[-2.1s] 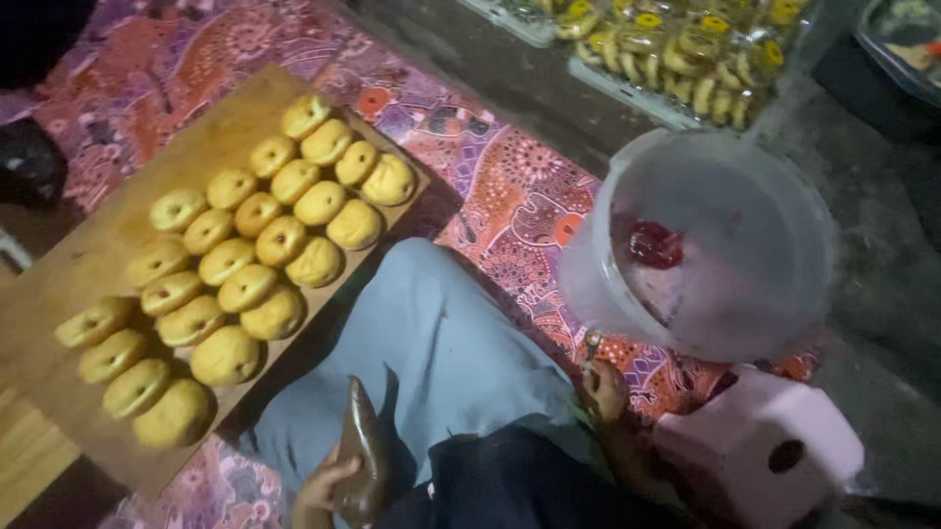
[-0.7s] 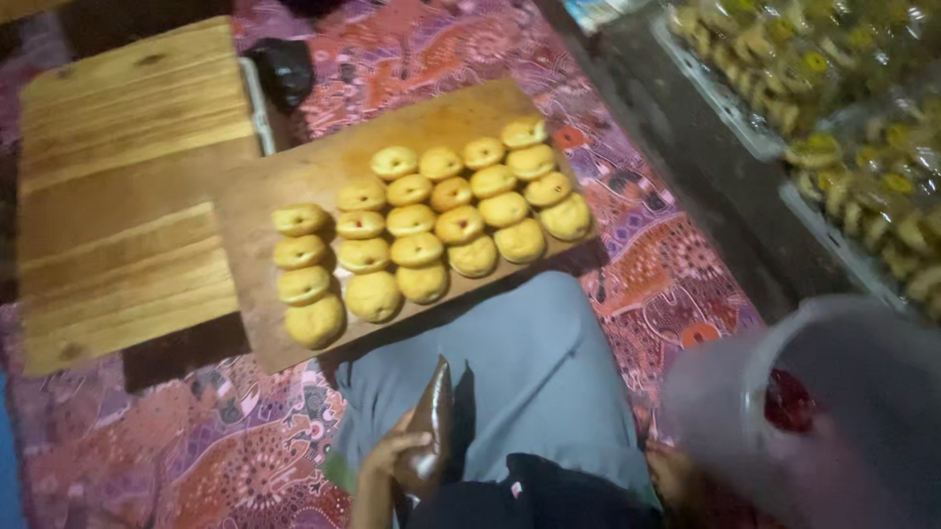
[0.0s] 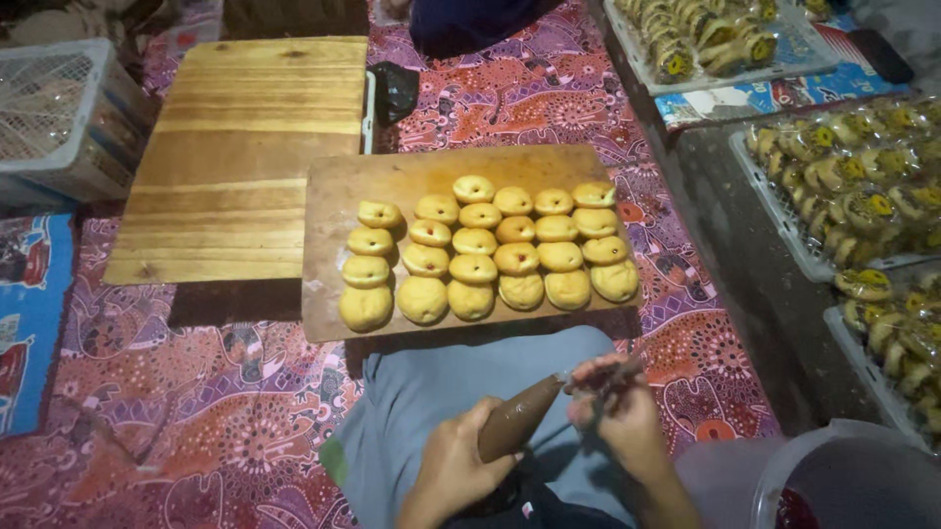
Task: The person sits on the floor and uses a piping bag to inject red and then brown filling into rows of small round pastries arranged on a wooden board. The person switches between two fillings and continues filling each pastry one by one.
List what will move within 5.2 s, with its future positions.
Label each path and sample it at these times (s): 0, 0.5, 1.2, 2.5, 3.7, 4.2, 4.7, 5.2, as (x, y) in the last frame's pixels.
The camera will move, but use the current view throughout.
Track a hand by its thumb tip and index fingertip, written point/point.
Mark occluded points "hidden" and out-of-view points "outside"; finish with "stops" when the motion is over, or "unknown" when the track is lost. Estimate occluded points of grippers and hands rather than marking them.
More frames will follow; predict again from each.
piping bag of brown filling: (515, 422) (525, 451) (514, 458) (518, 457) (586, 434) (593, 397) (580, 380) (577, 374)
black-handled scissors: (606, 385) (633, 389) (620, 451) (684, 432) hidden hidden hidden hidden
left hand: (518, 456)/(506, 409) (533, 492)/(524, 441) (519, 498)/(512, 445) (519, 498)/(514, 444) (603, 431)/(598, 393) (605, 391)/(593, 371) (592, 371)/(578, 357) (591, 357)/(582, 344)
right hand: (580, 405)/(600, 368) (612, 409)/(617, 359) (627, 503)/(607, 447) (678, 431)/(665, 401) (607, 382)/(594, 371) (579, 343)/(573, 339) (568, 329)/(562, 330) (566, 325)/(562, 325)

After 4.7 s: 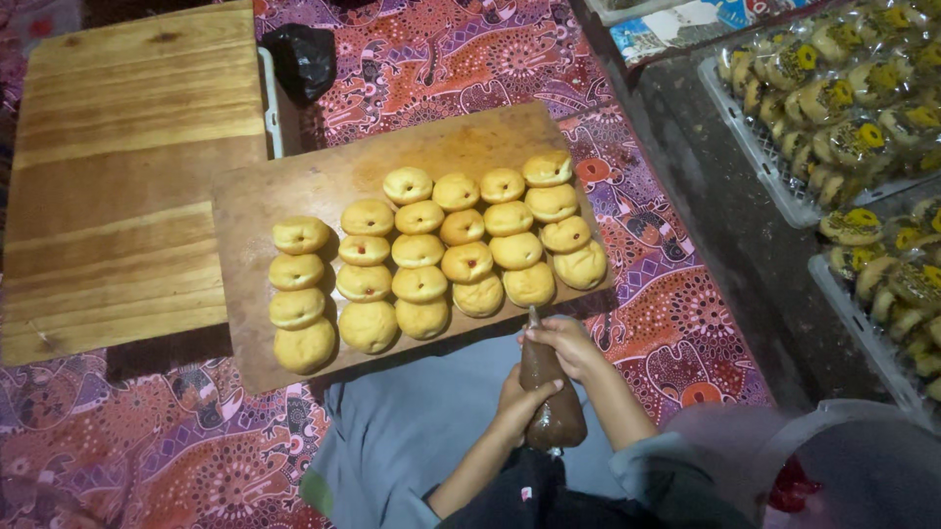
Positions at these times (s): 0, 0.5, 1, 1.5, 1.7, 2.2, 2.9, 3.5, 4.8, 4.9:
piping bag of brown filling: (548, 389) (545, 382) (542, 378) (541, 384) (543, 385) (554, 397) (550, 356) (544, 336) (563, 316) (563, 316)
left hand: (558, 383)/(544, 362) (555, 370)/(546, 350) (553, 367)/(543, 347) (556, 377)/(538, 349) (556, 380)/(538, 357) (566, 395)/(546, 364) (563, 351)/(549, 321) (555, 328)/(540, 303) (571, 300)/(562, 286) (569, 296)/(563, 284)
right hand: (530, 332)/(525, 331) (529, 322)/(525, 321) (529, 312)/(526, 313) (531, 308)/(526, 309) (530, 313)/(525, 315) (538, 353)/(535, 342) (533, 304)/(530, 301) (533, 284)/(533, 281) (535, 275)/(546, 273) (535, 272)/(544, 271)

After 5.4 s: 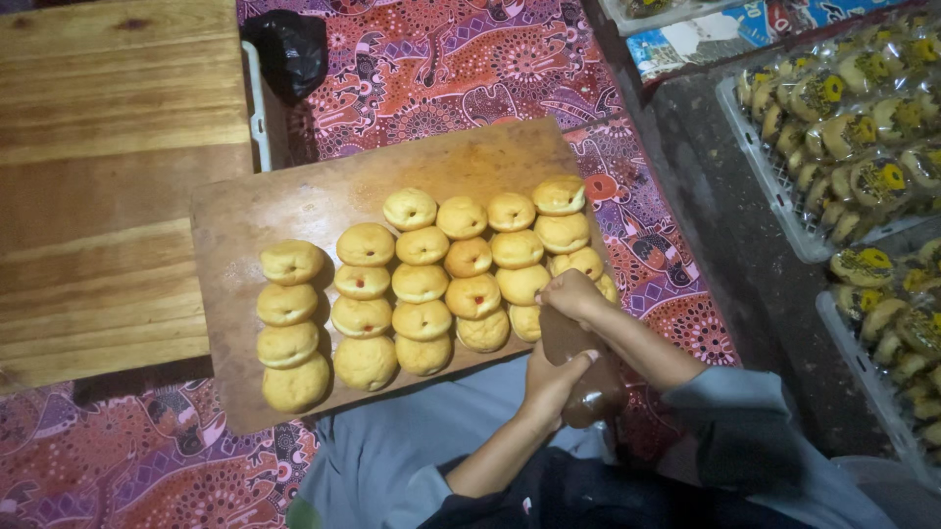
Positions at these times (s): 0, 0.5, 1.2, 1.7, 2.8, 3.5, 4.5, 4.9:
piping bag of brown filling: (578, 364) (584, 372) (575, 349) (581, 329) (598, 312) (597, 310) (596, 302) (577, 282)
left hand: (592, 354)/(575, 327) (600, 369)/(579, 338) (585, 340)/(578, 319) (588, 318)/(584, 303) (599, 287)/(593, 278) (602, 287)/(590, 272) (597, 280)/(593, 268) (575, 255)/(576, 247)
right hand: (538, 297)/(544, 303) (538, 303)/(542, 313) (546, 305)/(547, 293) (548, 285)/(545, 279) (550, 277)/(559, 275) (542, 266)/(540, 265) (546, 266)/(541, 251) (533, 231)/(530, 233)

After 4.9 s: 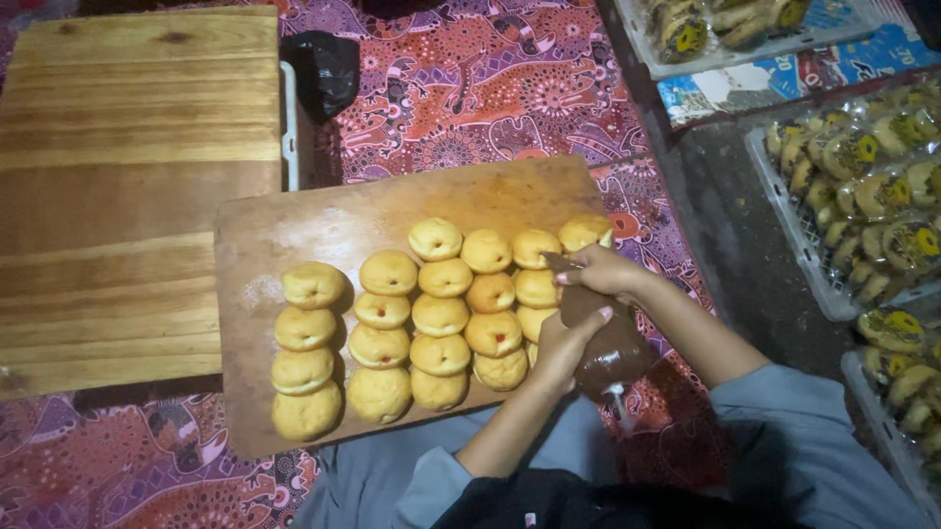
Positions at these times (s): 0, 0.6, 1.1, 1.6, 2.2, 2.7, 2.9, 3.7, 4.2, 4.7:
piping bag of brown filling: (603, 336) (597, 330) (598, 322) (600, 322) (598, 335) (559, 437) (521, 504) (461, 524) (457, 519) (463, 506)
left hand: (605, 312)/(605, 302) (596, 302)/(599, 299) (587, 292)/(591, 288) (595, 302)/(595, 290) (607, 329)/(601, 312) (568, 435)/(563, 410) (514, 487)/(528, 476) outside/(457, 510) stops
right hand: (558, 278)/(554, 279) (554, 273)/(567, 281) (550, 262)/(570, 263) (555, 251)/(568, 254) (553, 261)/(560, 275) (525, 396)/(519, 370) (490, 447)/(485, 429) (450, 454)/(444, 445) (448, 438)/(443, 439) (448, 414)/(447, 422)

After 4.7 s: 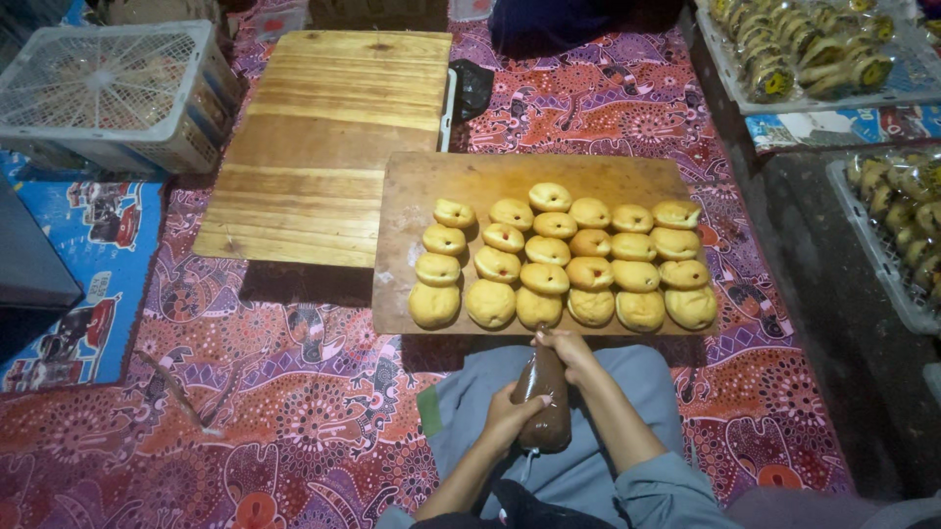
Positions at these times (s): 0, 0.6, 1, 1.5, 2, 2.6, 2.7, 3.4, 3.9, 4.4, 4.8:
piping bag of brown filling: (544, 400) (546, 399) (544, 418) (554, 395) (556, 360) (560, 351) (560, 350) (551, 339) (558, 335) (563, 343) (562, 366)
left hand: (545, 399)/(543, 386) (553, 400)/(541, 382) (548, 416)/(539, 400) (554, 388)/(551, 380) (556, 355)/(557, 348) (557, 341)/(558, 336) (557, 340)/(559, 334) (542, 317)/(549, 318) (546, 310)/(554, 312) (556, 331)/(559, 329) (560, 360)/(558, 350)
right hand: (537, 334)/(534, 342) (540, 327)/(536, 343) (542, 361)/(533, 357) (542, 347)/(537, 341) (551, 306)/(547, 313) (549, 295)/(547, 303) (547, 295)/(547, 302) (547, 288)/(551, 300) (553, 283)/(556, 291) (553, 279)/(551, 288) (545, 305)/(542, 309)

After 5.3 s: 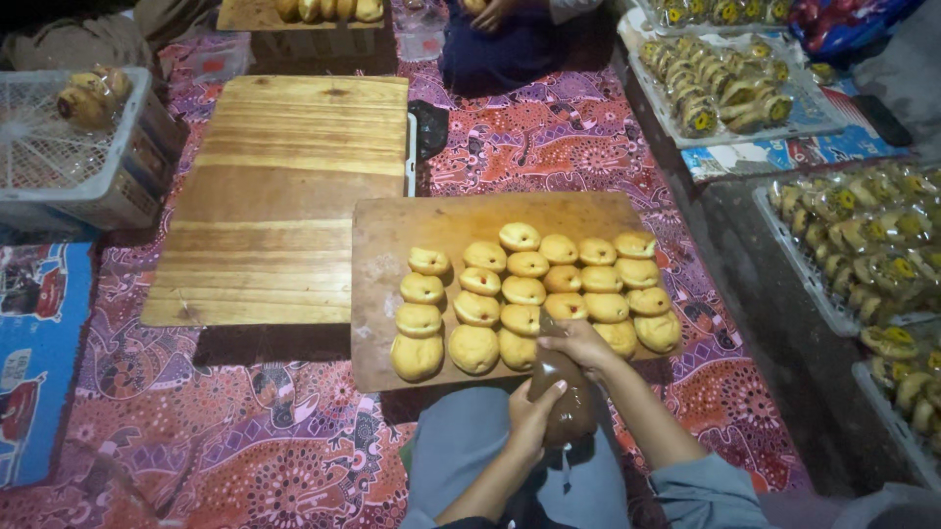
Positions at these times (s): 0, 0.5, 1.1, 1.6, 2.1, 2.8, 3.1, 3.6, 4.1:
piping bag of brown filling: (562, 389) (566, 369) (562, 362) (567, 358) (564, 357) (566, 361) (564, 370) (565, 351) (561, 331)
left hand: (563, 384)/(558, 375) (561, 360)/(562, 354) (555, 346)/(558, 346) (559, 343)/(561, 342) (558, 346)/(559, 342) (563, 356)/(560, 348) (564, 366)/(558, 355) (565, 353)/(561, 346) (552, 329)/(554, 325)
right hand: (539, 342)/(537, 339) (539, 322)/(543, 331) (536, 315)/(542, 325) (533, 307)/(538, 318) (535, 303)/(540, 319) (532, 303)/(535, 317) (545, 322)/(543, 321) (551, 306)/(548, 307) (540, 279)/(548, 288)

